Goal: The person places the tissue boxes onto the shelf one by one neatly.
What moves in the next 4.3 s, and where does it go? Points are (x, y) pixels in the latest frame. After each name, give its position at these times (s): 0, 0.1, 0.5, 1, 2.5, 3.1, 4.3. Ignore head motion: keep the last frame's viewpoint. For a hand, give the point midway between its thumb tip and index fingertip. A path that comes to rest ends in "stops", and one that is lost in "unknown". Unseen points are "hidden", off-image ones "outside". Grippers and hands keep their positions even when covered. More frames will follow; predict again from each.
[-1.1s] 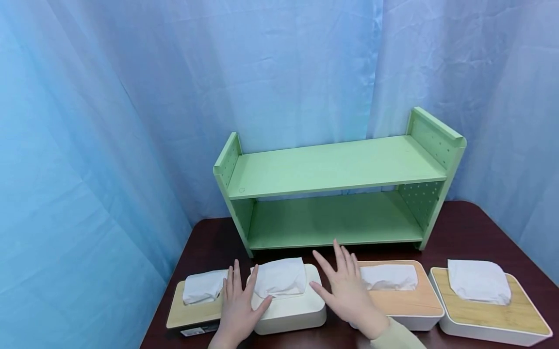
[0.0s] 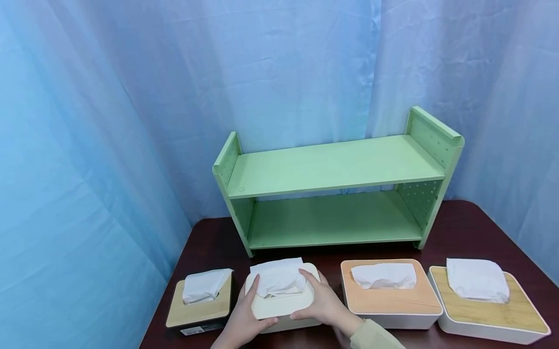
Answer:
all-white tissue box: (283, 294) (283, 294) (283, 294) (282, 287) (295, 238) (292, 230) (291, 228)
left hand: (273, 291) (274, 292) (274, 292) (272, 286) (285, 237) (282, 229) (291, 255)
right hand: (298, 290) (299, 290) (298, 290) (299, 284) (315, 236) (316, 228) (314, 255)

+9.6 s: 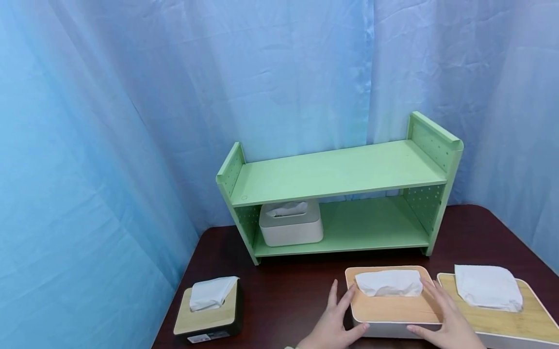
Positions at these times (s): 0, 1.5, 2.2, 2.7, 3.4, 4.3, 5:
white tissue box with orange wooden lid: (394, 301) (387, 291) (371, 251) (370, 252) (370, 246) (367, 233) (368, 233)
left hand: (366, 301) (363, 294) (350, 259) (351, 257) (350, 250) (346, 234) (349, 256)
right hand: (417, 297) (408, 295) (392, 257) (389, 256) (389, 247) (393, 235) (394, 258)

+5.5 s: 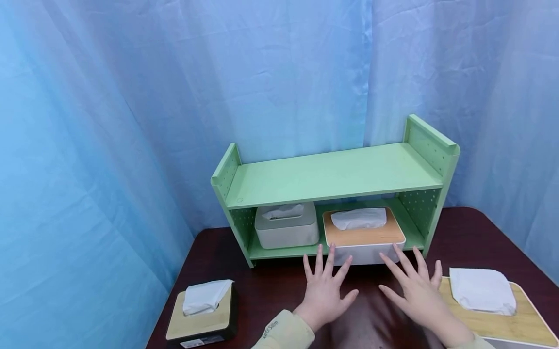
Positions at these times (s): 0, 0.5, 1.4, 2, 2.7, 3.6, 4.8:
white tissue box with orange wooden lid: (363, 236) (362, 226) (361, 219) stops
right hand: (382, 268) (380, 252) (378, 239) (377, 241) (369, 253) (362, 284) (327, 289)

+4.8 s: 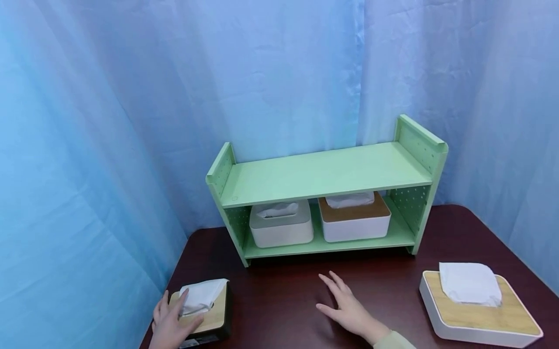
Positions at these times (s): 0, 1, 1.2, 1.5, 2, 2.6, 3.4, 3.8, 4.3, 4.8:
black tissue box with bamboo lid: (197, 313) (208, 312) (216, 311) (234, 308) (265, 307) (282, 306) (291, 306) (296, 306) (299, 305) (300, 297)
left hand: (201, 300) (206, 310) (214, 309) (231, 306) (261, 305) (279, 307) (281, 309) (284, 310) (288, 310) (289, 303)
right hand: (321, 286) (285, 294) (283, 296) (285, 301) (286, 309) (297, 308) (308, 307) (313, 308) (316, 307) (319, 302)

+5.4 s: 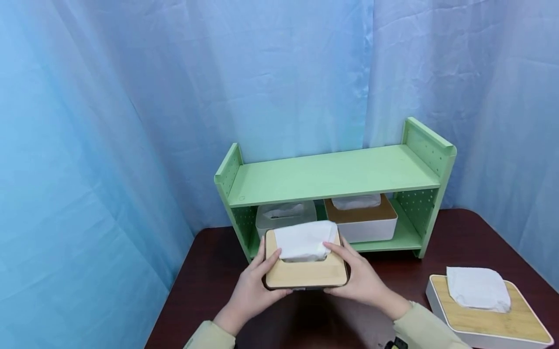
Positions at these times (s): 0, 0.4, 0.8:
black tissue box with bamboo lid: (305, 257) (300, 219) (295, 204)
left hand: (290, 268) (284, 233) (280, 217)
right hand: (328, 264) (325, 227) (318, 212)

